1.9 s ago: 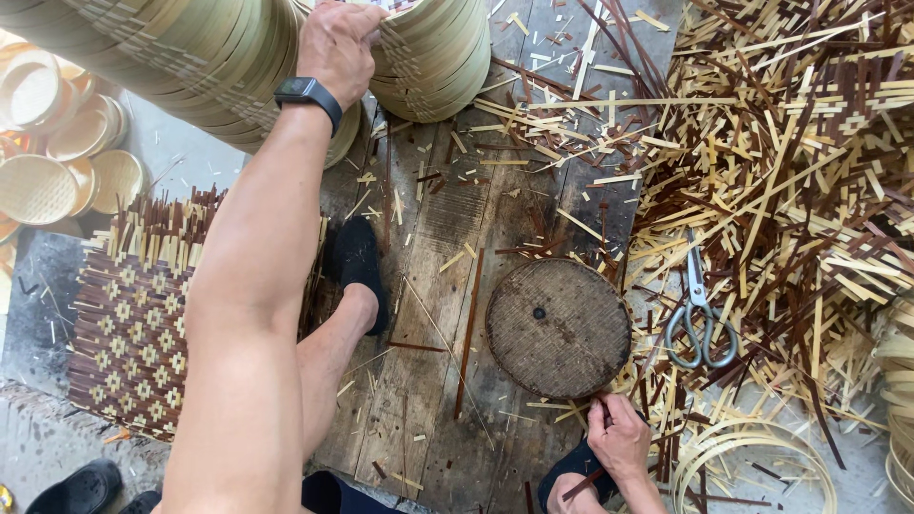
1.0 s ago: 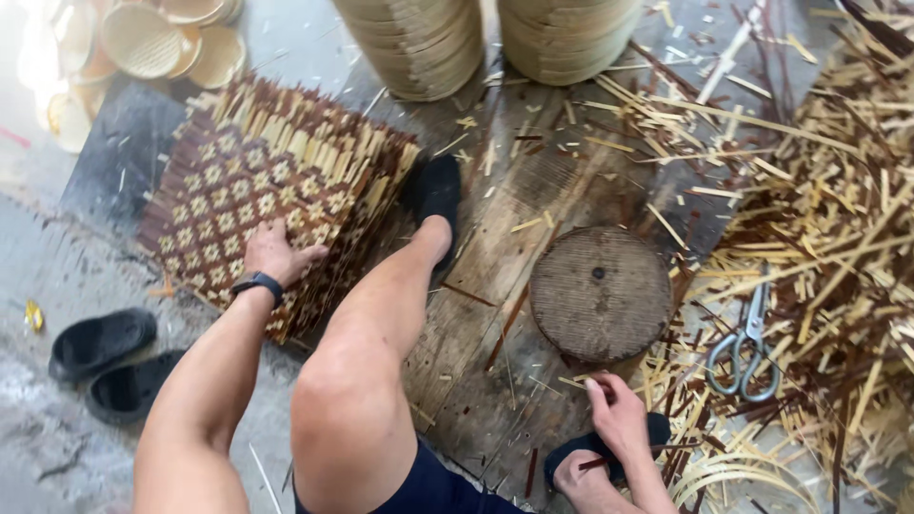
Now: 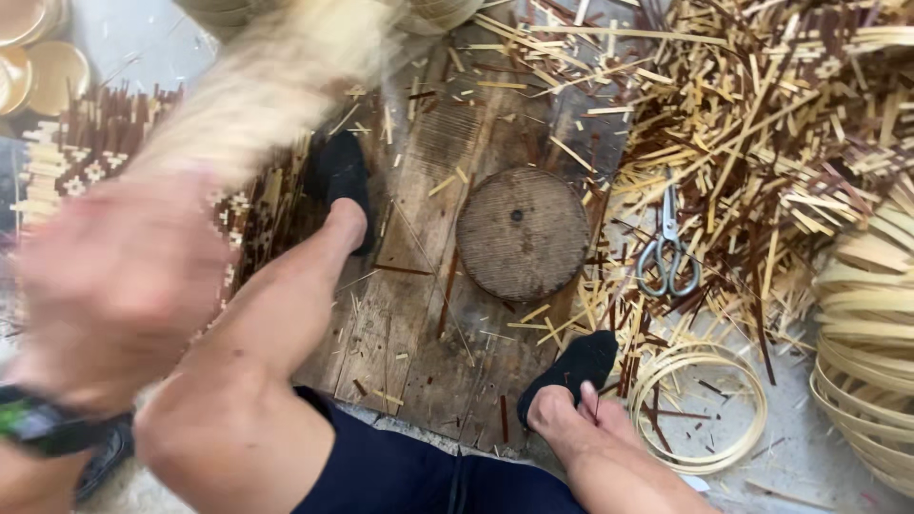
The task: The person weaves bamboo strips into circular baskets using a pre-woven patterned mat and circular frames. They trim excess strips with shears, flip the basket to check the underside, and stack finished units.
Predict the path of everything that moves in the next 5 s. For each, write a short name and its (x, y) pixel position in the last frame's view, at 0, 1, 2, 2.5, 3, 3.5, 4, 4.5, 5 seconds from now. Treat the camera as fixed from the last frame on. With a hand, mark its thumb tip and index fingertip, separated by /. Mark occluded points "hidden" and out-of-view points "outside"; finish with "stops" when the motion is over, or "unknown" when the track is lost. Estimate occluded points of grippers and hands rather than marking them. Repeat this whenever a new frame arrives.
brown and cream patterned woven mat: (264, 100) (534, 216) (533, 205) stops
thin bamboo hoop: (697, 408) (697, 408) (697, 408) (741, 405) (760, 361) (611, 400) (594, 372) (603, 226) (567, 268)
left hand: (182, 225)/(187, 184) (450, 217)/(443, 211) (491, 286)/(528, 240) (499, 287)/(532, 236) (742, 256)/(748, 264) (614, 185)/(631, 281) (578, 210)/(570, 261) (465, 141)/(498, 163) (506, 155)/(491, 187)
right hand: (623, 371)/(613, 393) (592, 252)/(606, 239) (682, 311)/(697, 315) (690, 411)/(695, 406) outside/(880, 365) (602, 307)/(611, 293) (576, 269)/(610, 247) (786, 228)/(743, 282) (685, 211)/(691, 261)

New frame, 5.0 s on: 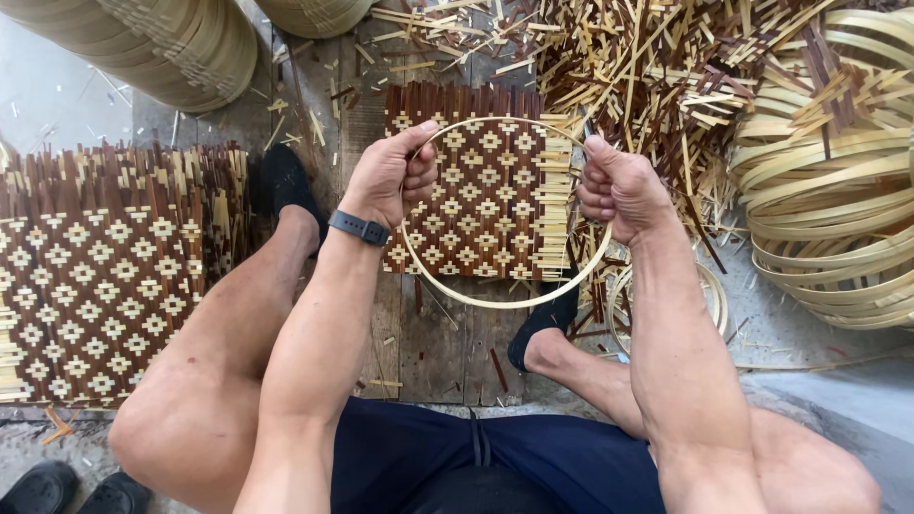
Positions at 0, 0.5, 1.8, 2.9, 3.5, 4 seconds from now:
brown and cream patterned woven mat: (483, 183) (483, 183) (483, 183) (483, 183) (474, 162) (473, 175)
thin bamboo hoop: (507, 211) (476, 184) (472, 190) (471, 180) (478, 178) (475, 185)
left hand: (427, 120)/(420, 153) (403, 160)/(402, 165) (410, 185)/(404, 182) (461, 129)/(459, 117) (468, 122)/(464, 124) (473, 121)/(469, 131)
right hand: (592, 135)/(608, 177) (544, 182)/(549, 171) (535, 192)/(537, 184) (435, 248)/(442, 193) (438, 241)/(436, 208) (489, 128)/(487, 124)

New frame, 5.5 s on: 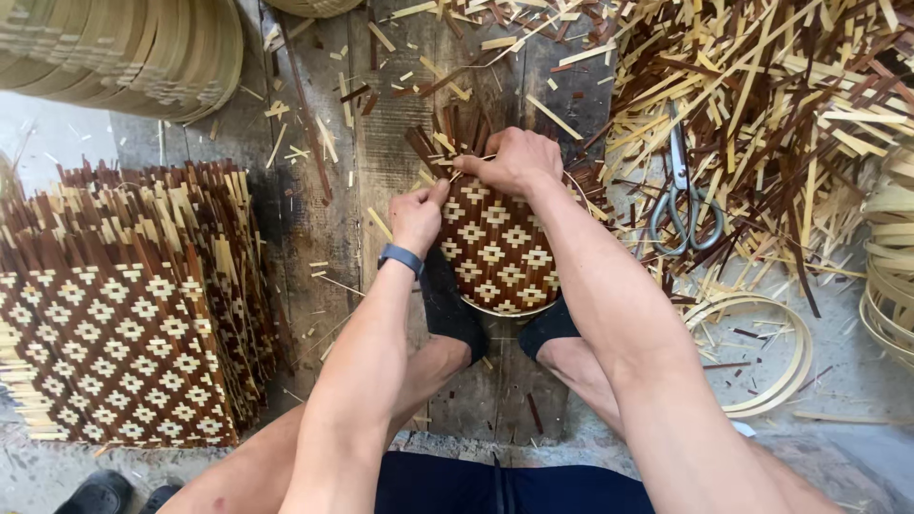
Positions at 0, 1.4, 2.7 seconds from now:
brown and cream patterned woven mat: (500, 236) (524, 183) (504, 226)
thin bamboo hoop: (506, 237) (520, 220) hidden
left hand: (445, 183)/(442, 200) (436, 221)/(423, 210) (424, 218)/(415, 216)
right hand: (454, 168)/(491, 162) (791, 330)/(826, 311) (535, 280)/(581, 201)

